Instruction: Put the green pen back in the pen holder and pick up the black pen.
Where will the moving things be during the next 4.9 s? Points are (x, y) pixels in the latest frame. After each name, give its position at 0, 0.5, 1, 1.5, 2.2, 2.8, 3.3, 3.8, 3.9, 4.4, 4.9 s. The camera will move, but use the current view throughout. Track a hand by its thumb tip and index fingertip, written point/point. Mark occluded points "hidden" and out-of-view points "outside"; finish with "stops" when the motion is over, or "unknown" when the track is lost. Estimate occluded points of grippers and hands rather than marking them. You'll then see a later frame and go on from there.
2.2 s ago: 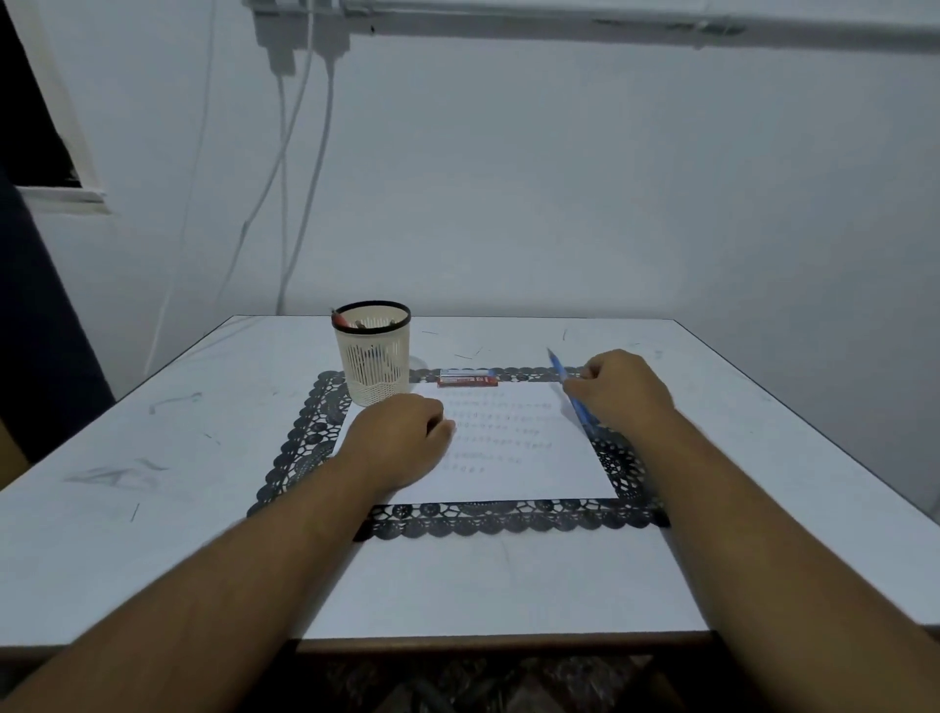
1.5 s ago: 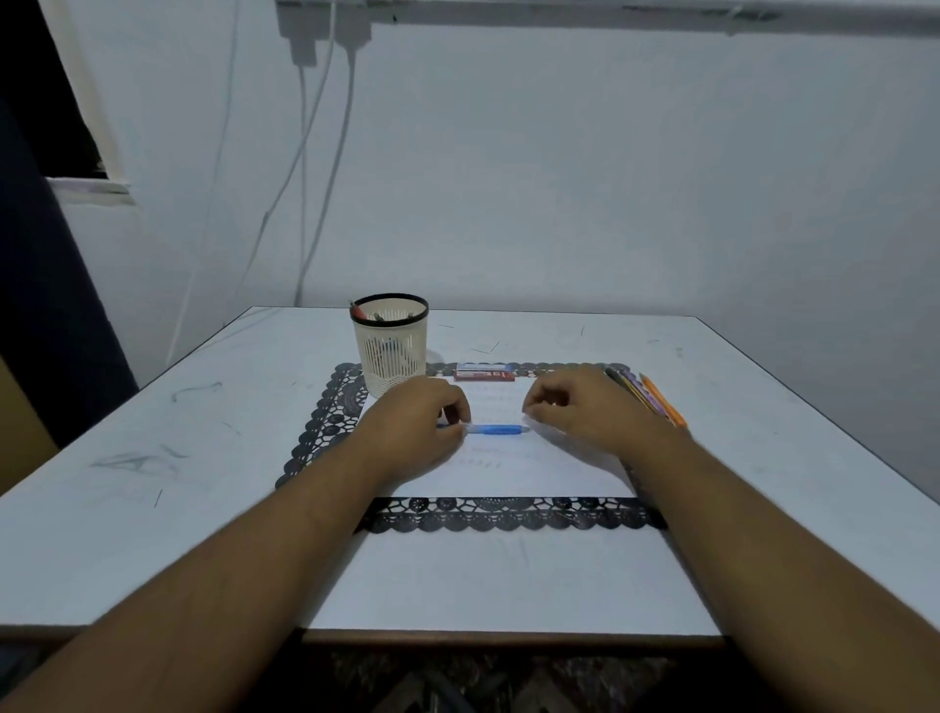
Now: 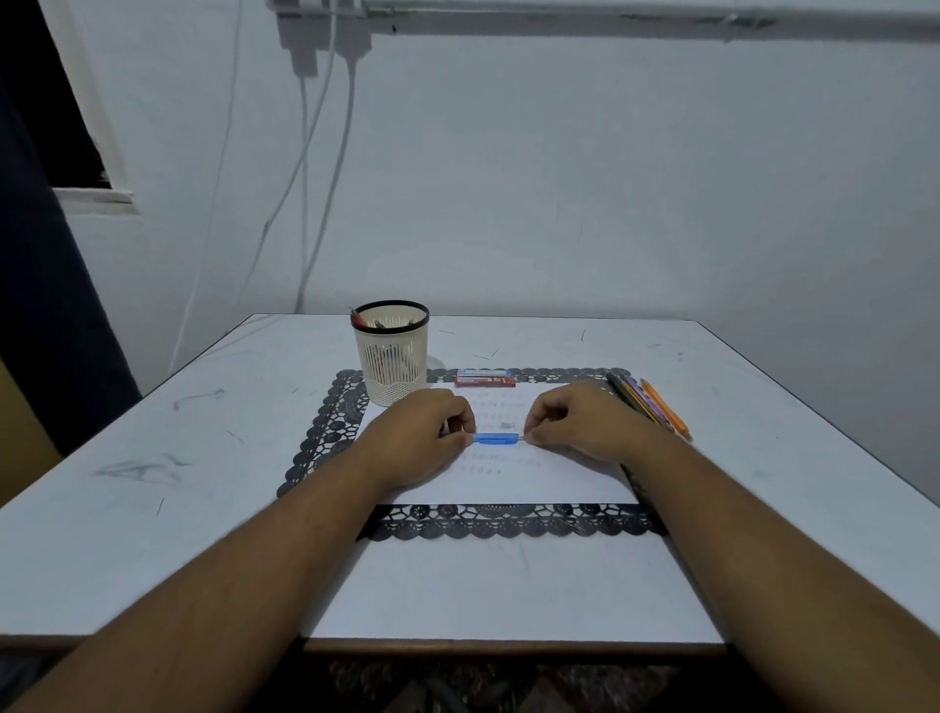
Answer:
red pencil lead case: (485, 382) (485, 382) (485, 382) (485, 382) (486, 384) (476, 377) (472, 373) (470, 365) (469, 364) (459, 358) (469, 356)
tiny pencil eraser plug: hidden (530, 438) (509, 437) stops
left hand: (469, 431)/(470, 433) (472, 432)/(472, 434) (478, 441)/(480, 439) (484, 435)/(484, 430) (485, 434)/(479, 430) (469, 398)/(470, 366) (464, 388)/(470, 379) (458, 376)/(459, 361) (458, 367)/(456, 347) (453, 351)/(451, 339) (456, 366)/(448, 349)
right hand: (528, 437)/(529, 436) (538, 436)/(539, 438) (515, 434)/(515, 439) (522, 376)/(512, 378) (516, 389)/(514, 385) (506, 367)/(502, 366) (494, 363)/(489, 354) (502, 361)/(496, 356) (500, 372)/(494, 369) (479, 385)/(468, 388) (495, 370)/(491, 373)

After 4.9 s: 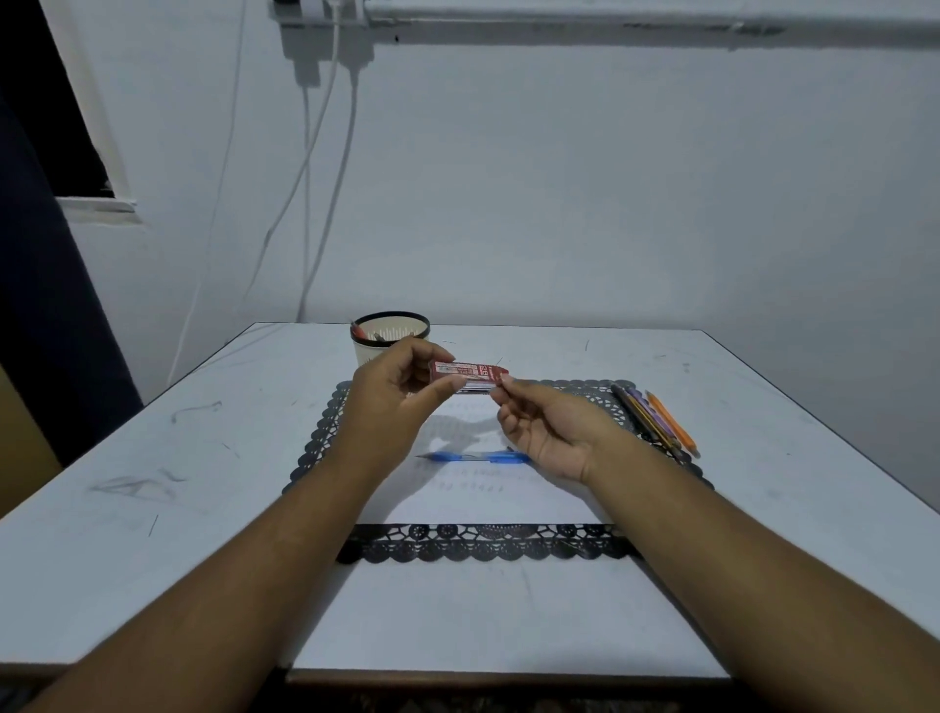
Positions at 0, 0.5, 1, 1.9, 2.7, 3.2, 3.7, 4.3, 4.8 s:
red pencil lead case: (470, 372) (473, 388) (467, 385) (466, 386) (467, 395) (467, 400) (468, 384) (484, 380) (495, 397)
left hand: (457, 381)/(449, 364) (463, 407)/(461, 387) (463, 409)/(465, 382) (461, 410)/(464, 386) (471, 413)/(477, 374) (475, 413)/(484, 354) (471, 393)/(460, 336) (480, 386)/(488, 347) (481, 385)/(496, 375)
right hand: (497, 384)/(493, 387) (502, 375)/(506, 375) (502, 363)/(506, 363) (499, 370)/(498, 365) (505, 363)/(507, 354) (526, 344)/(528, 339) (554, 343)/(553, 337) (563, 356)/(563, 345) (579, 358)/(580, 353)

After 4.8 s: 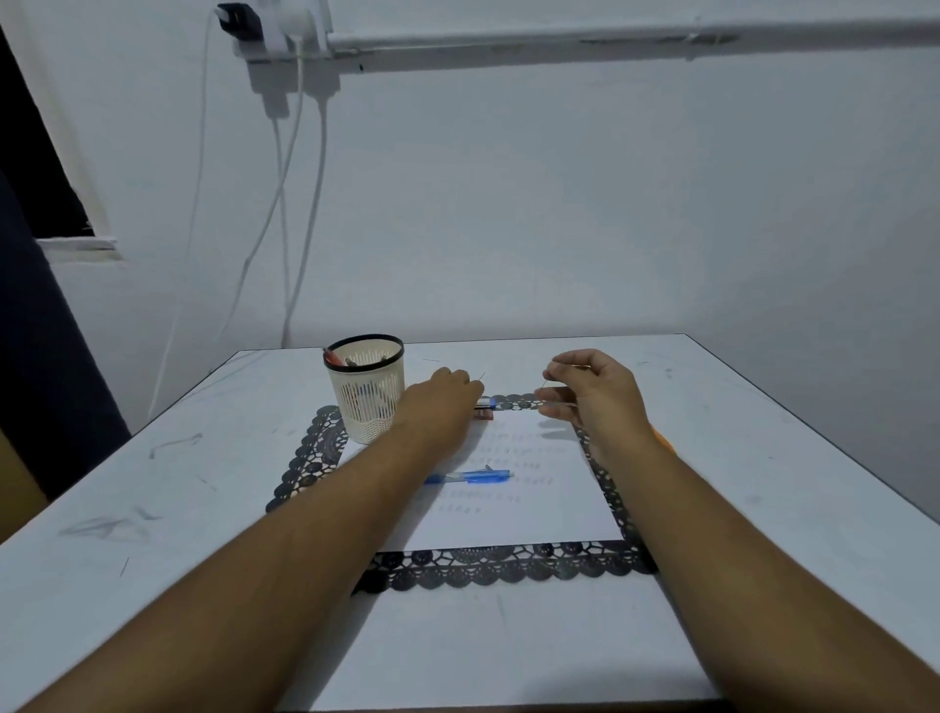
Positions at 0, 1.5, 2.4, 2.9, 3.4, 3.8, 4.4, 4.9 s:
blue mechanical pencil: (460, 478) (456, 430) (455, 426) (454, 424) (455, 423) (455, 420) (454, 419) (447, 418)
left hand: (458, 403)/(473, 392) (451, 432)/(455, 436) (450, 427)/(456, 428) (450, 425)/(455, 428) (450, 425)/(457, 426) (450, 420)/(456, 423) (451, 421)/(456, 424) (444, 418)/(449, 421)
right hand: (552, 372)/(552, 367) (525, 361)/(527, 358) (523, 356)/(525, 358) (520, 360)/(522, 360) (516, 361)/(518, 360) (516, 363)/(516, 365) (502, 378)/(493, 376) (487, 455)/(487, 454)

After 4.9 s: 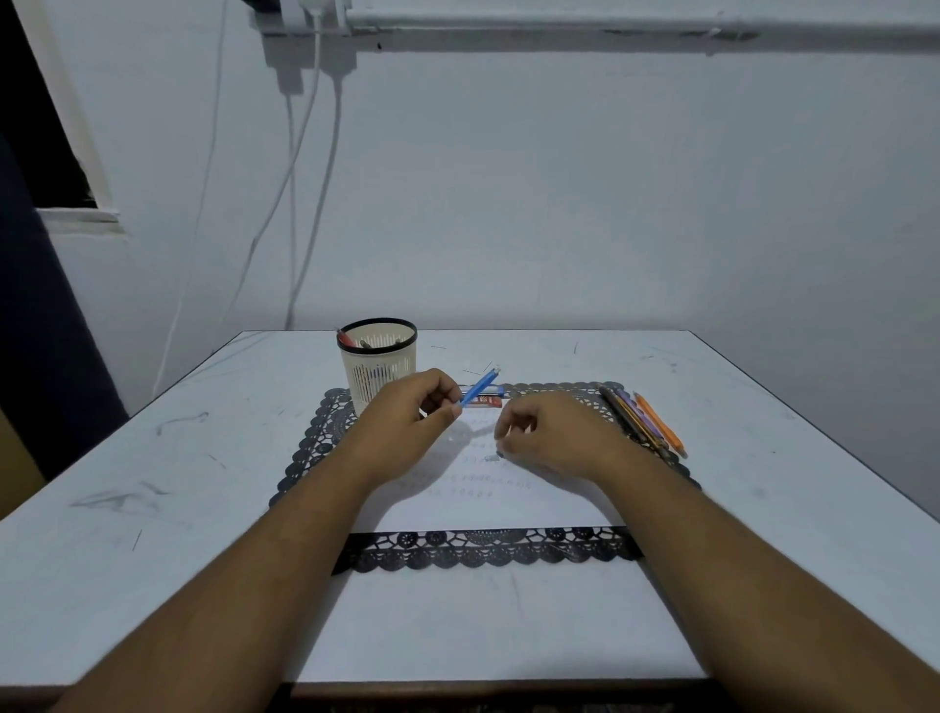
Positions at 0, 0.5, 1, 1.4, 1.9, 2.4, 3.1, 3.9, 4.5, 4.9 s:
small clear pencil cap: (491, 459) (491, 459) (491, 459) (491, 459) (491, 459) (491, 459) (491, 459) (491, 454) (502, 381) (503, 385)
tiny pencil eraser plug: (499, 454) (496, 454) (501, 453) (506, 387) hidden hidden hidden hidden hidden hidden
left hand: (458, 403)/(463, 406) (457, 409)/(460, 412) (456, 414)/(459, 419) (458, 415)/(461, 418) (460, 415)/(464, 418) (459, 414)/(462, 416) (455, 417)/(457, 422) (450, 414)/(451, 422) (452, 409)/(457, 413) (456, 411)/(461, 412)
right hand: (499, 441)/(499, 440) (498, 450)/(496, 452) (504, 453)/(511, 451) (516, 395)/(514, 392) (510, 381)/(506, 383) (508, 380)/(502, 385) (501, 388)/(499, 400) (492, 449)/(495, 452) (510, 379)/(508, 377) (507, 379)/(504, 381)

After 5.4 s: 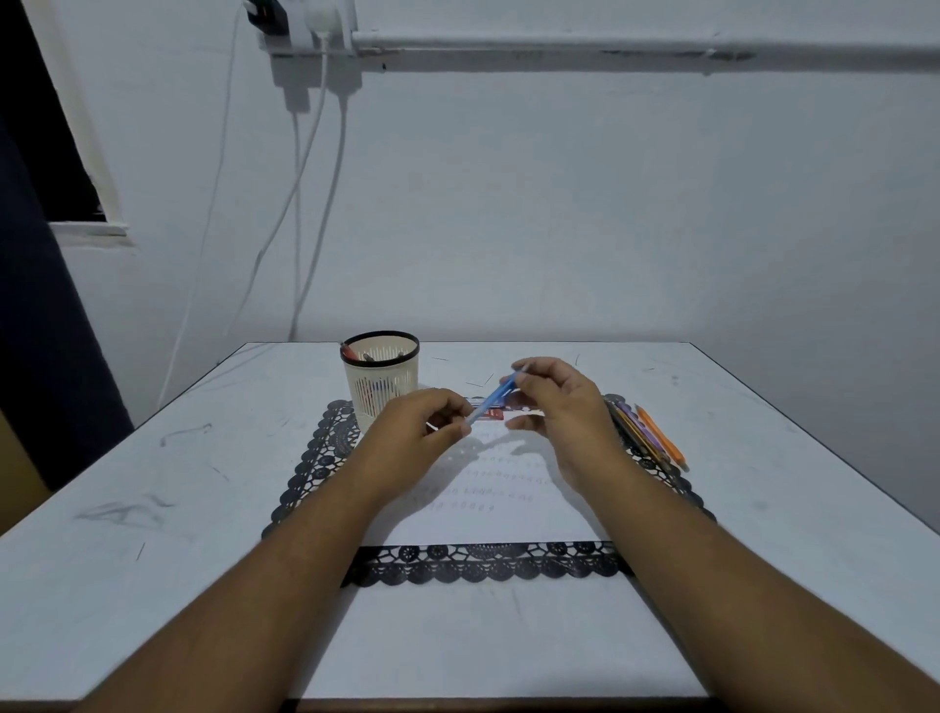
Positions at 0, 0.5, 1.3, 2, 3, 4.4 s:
blue mechanical pencil: (482, 407) (526, 394) (536, 398) (534, 401) stops
small clear pencil cap: (523, 369) (551, 339) (580, 355) (578, 360) stops
left hand: (467, 425)/(474, 418) (487, 449)/(493, 451) (485, 445)/(486, 448) (486, 448)/(487, 450) (491, 454)/(490, 459) (494, 462)/(491, 465)
right hand: (516, 382)/(509, 375) (544, 347)/(529, 343) (574, 353)/(570, 386) (572, 355)/(568, 388) (565, 357)/(566, 391) (563, 358)/(567, 391)

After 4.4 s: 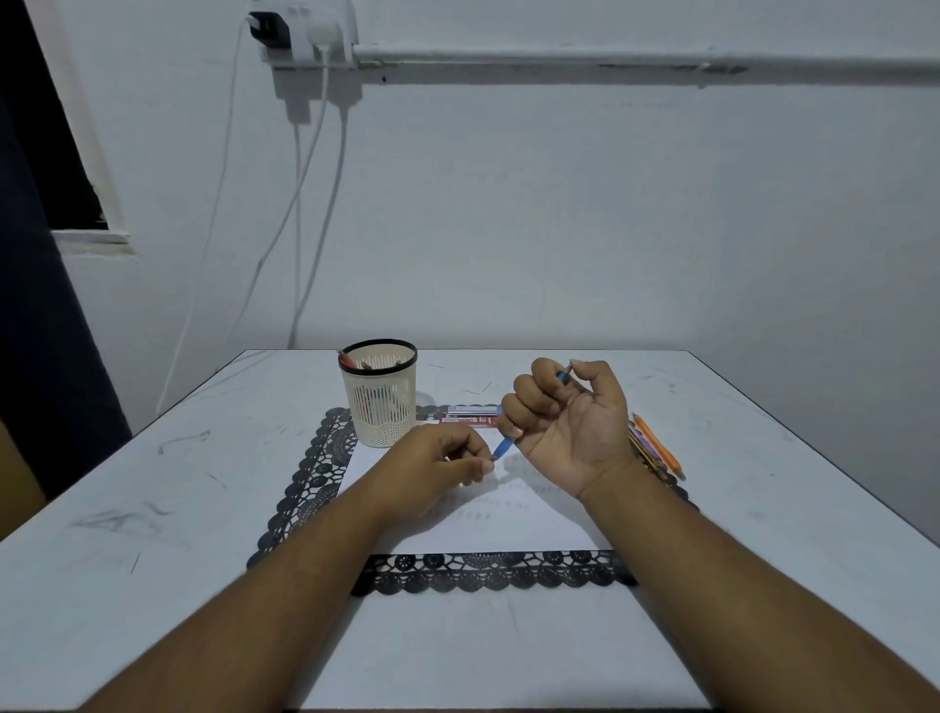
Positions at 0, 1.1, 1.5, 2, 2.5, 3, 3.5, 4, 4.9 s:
blue mechanical pencil: (530, 415) (531, 411) (533, 409) (533, 413) (533, 413) (534, 411) (541, 405) (543, 402) (552, 396)
small clear pencil cap: (568, 369) (573, 370) (574, 371) (575, 372) (575, 370) (574, 369) (588, 369) (591, 366) (609, 383)
left hand: (491, 471)/(488, 474) (485, 462)/(485, 469) (486, 460)/(486, 467) (486, 458)/(486, 466) (485, 459)/(487, 465) (486, 460)/(487, 465) (483, 452)/(490, 453) (481, 448)/(487, 451) (433, 411)/(440, 420)
right hand: (559, 367)/(563, 400) (562, 369)/(564, 398) (564, 368)/(565, 397) (563, 369)/(564, 397) (563, 369)/(565, 398) (567, 365)/(564, 396) (581, 368)/(583, 394) (584, 361)/(579, 390) (524, 386)/(510, 394)

